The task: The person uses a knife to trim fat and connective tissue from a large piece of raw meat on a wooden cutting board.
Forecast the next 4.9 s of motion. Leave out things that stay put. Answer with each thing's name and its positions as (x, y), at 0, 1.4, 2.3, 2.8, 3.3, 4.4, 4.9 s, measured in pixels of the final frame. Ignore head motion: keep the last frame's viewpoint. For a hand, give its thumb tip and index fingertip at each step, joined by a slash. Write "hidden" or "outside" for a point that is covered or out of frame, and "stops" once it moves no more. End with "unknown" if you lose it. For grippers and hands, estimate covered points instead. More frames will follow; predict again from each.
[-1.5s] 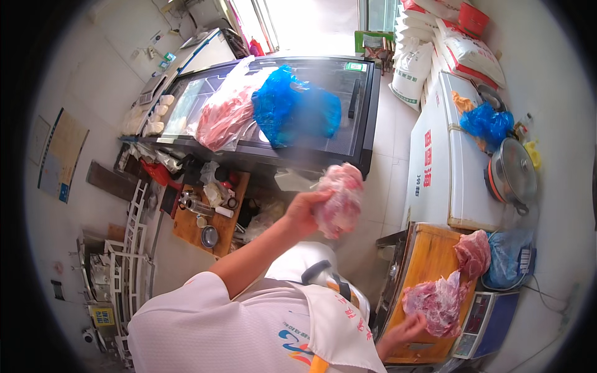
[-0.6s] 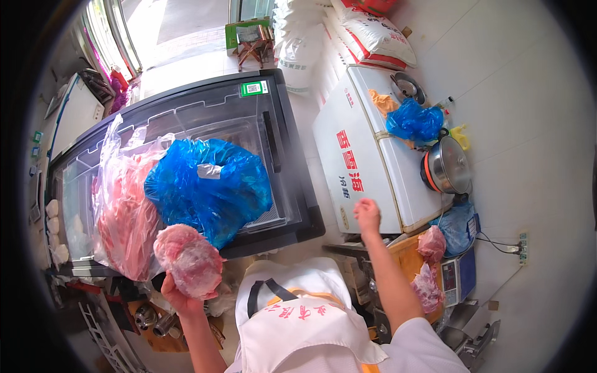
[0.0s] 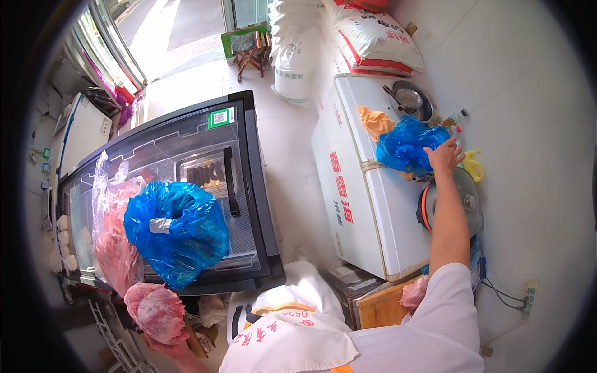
round chunk of raw meat: (157, 312) (144, 298) (146, 257) (147, 273) (155, 249) (191, 157) (191, 157)
thin blue plastic bag: (410, 146) (219, 88) (215, 52) (191, 142) (200, 155) (193, 146) (212, 142)
left hand: (141, 325)/(141, 308) (134, 310)/(138, 281) (133, 283)/(140, 250) (135, 293)/(145, 262) (141, 269)/(154, 245) (192, 184)/(185, 175) (239, 241)/(244, 240)
right hand: (432, 147)/(458, 137) (252, 51)/(248, 46) outside/(207, 3) (181, 201)/(171, 181) (205, 160)/(215, 146) (236, 141)/(236, 126) (308, 288)/(309, 282)

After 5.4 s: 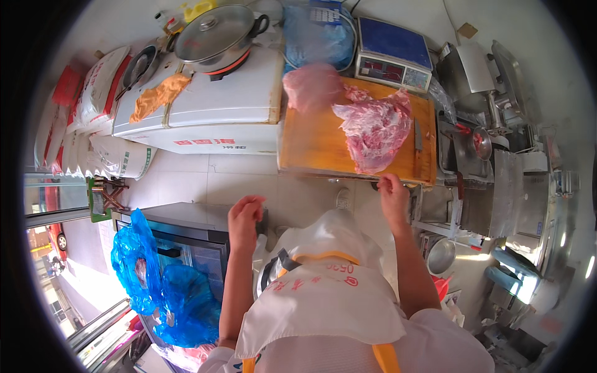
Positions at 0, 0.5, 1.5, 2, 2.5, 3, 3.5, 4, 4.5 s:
wooden-handled butcher knife: (418, 144) (418, 144) (419, 183) (413, 178) (406, 180) (408, 184) (414, 183) (402, 172) (394, 173)
left hand: (256, 204)/(262, 202) (348, 144)/(340, 141) (356, 150)/(358, 145) (356, 157)/(358, 153) (358, 161)/(358, 156) (374, 168)/(378, 163) (385, 156)/(380, 152) (392, 153)/(381, 149) (384, 155)/(378, 152)
right hand: (382, 181)/(383, 177) (402, 164)/(403, 162) (415, 203)/(406, 205) (413, 197)/(406, 201) (407, 201)/(403, 205) (408, 205)/(404, 207) (413, 204)/(409, 206) (401, 193)/(397, 196) (389, 194)/(388, 198)

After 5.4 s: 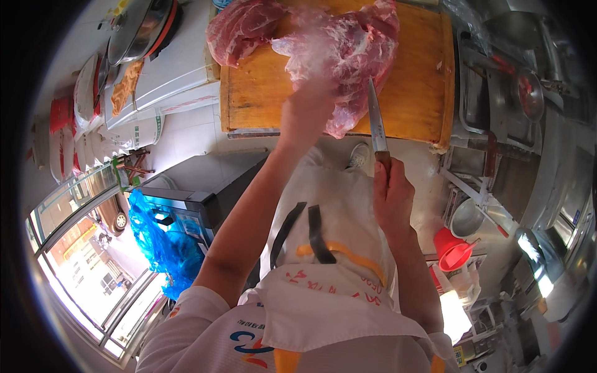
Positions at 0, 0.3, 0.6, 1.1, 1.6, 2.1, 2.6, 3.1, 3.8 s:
wooden-handled butcher knife: (378, 133) (382, 138) (388, 139) (371, 129) (363, 133) (358, 143) (362, 156) (382, 145) (360, 128)
left hand: (331, 101)/(334, 93) (339, 97)/(344, 94) (339, 97)/(338, 89) (351, 99)/(344, 96) (343, 99)/(335, 100) (334, 109)/(327, 108) (321, 115)/(320, 115) (340, 105)/(340, 94) (340, 112)/(338, 108)
right hand: (378, 167)/(382, 164) (382, 171)/(385, 166) (387, 172)/(389, 168) (376, 161)/(376, 158) (365, 161)/(370, 164) (363, 171)/(368, 170) (369, 185)/(373, 187) (382, 177)/(384, 172) (365, 157)/(368, 154)

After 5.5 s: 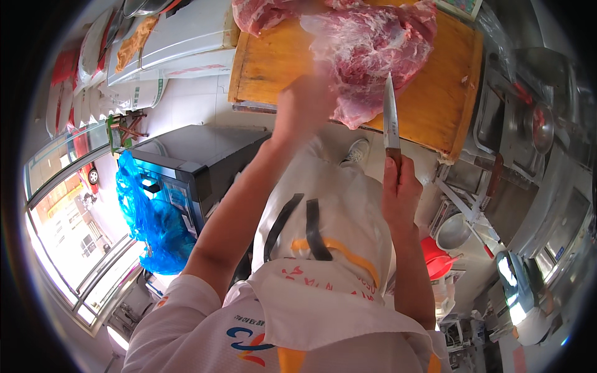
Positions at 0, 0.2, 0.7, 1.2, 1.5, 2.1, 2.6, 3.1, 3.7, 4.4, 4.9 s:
wooden-handled butcher knife: (392, 131) (391, 136) (398, 132) (397, 131) (373, 126) (402, 139) (445, 174) (433, 169) (434, 162) (440, 159) (446, 138)
left hand: (328, 92)/(328, 86) (345, 88)/(337, 83) (343, 85)/(335, 86) (342, 69)/(333, 77) (331, 78)/(329, 86) (273, 69)/(278, 63) outside (372, 10)/(373, 5) (358, 2)/outside (328, 2)/outside (386, 98)/(403, 61)
right hand: (388, 163)/(390, 159) (389, 167)/(390, 166) (393, 164)/(394, 163) (392, 163)/(390, 161) (376, 159)/(376, 156) (398, 170)/(397, 168) (429, 196)/(421, 195) (414, 190)/(403, 188) (412, 184)/(400, 183) (418, 183)/(407, 182) (429, 163)/(419, 166)

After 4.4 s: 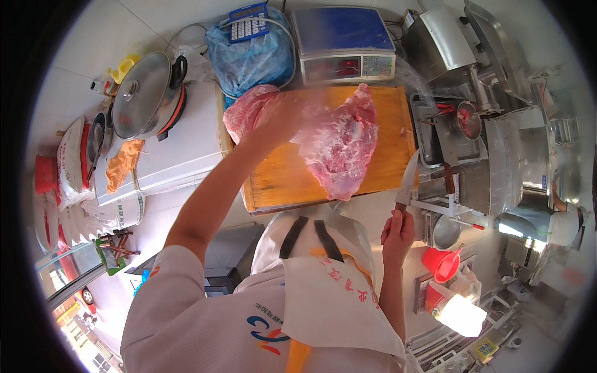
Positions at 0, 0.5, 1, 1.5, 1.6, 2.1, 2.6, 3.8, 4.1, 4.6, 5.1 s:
wooden-handled butcher knife: (405, 191) (403, 177) (406, 151) (400, 148) (394, 152) (389, 155) (390, 155) (371, 163) (372, 166) (369, 169) (386, 156)
large slab of raw meat with white fat: (340, 144) (340, 144) (342, 133) (343, 134) (347, 133) (360, 132) (344, 135) (350, 134) (350, 133) (342, 135) (342, 136)
left hand: (299, 117)/(308, 109) (357, 170)/(359, 142) (359, 143)/(363, 128) (357, 139)/(353, 139) (360, 137)/(355, 136) (371, 121)/(372, 114) (359, 130)/(360, 125) (354, 135)/(352, 133) (351, 139)/(349, 138) (329, 148)/(331, 148) (325, 143)/(321, 138)
right hand: (399, 212)/(392, 215) (400, 197)/(395, 202) (410, 170)/(407, 177) (406, 169)/(403, 174) (402, 172)/(400, 176) (394, 174)/(392, 180) (397, 174)/(395, 181) (380, 178)/(379, 179) (381, 182)/(382, 182) (382, 184)/(383, 185) (398, 175)/(398, 181)

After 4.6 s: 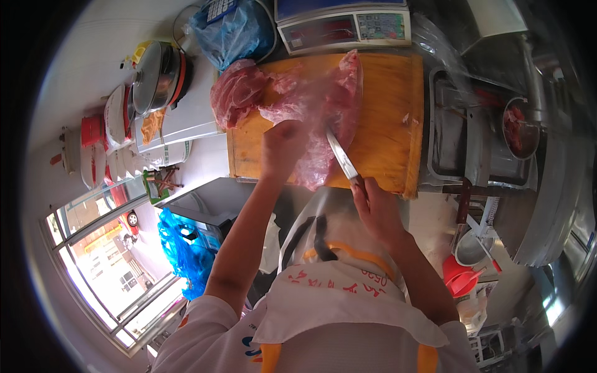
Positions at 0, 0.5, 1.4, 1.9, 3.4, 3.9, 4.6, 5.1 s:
wooden-handled butcher knife: (346, 164) (372, 154) (393, 148) (385, 150) (310, 137) (302, 121) (308, 142) (285, 161)
left hand: (302, 131)/(306, 132) (298, 125)/(297, 119) (255, 89)/(259, 88) (315, 163)/(312, 137) (299, 100)/(299, 96) (294, 99)/(297, 88) (267, 89)/(267, 92) (254, 106)/(257, 105)
right hand: (356, 188)/(362, 188) (379, 182)/(381, 188) (396, 176)/(391, 182) (387, 177)/(383, 180) (304, 163)/(303, 163) (290, 145)/(291, 151) (300, 169)/(303, 172) (287, 184)/(292, 188)

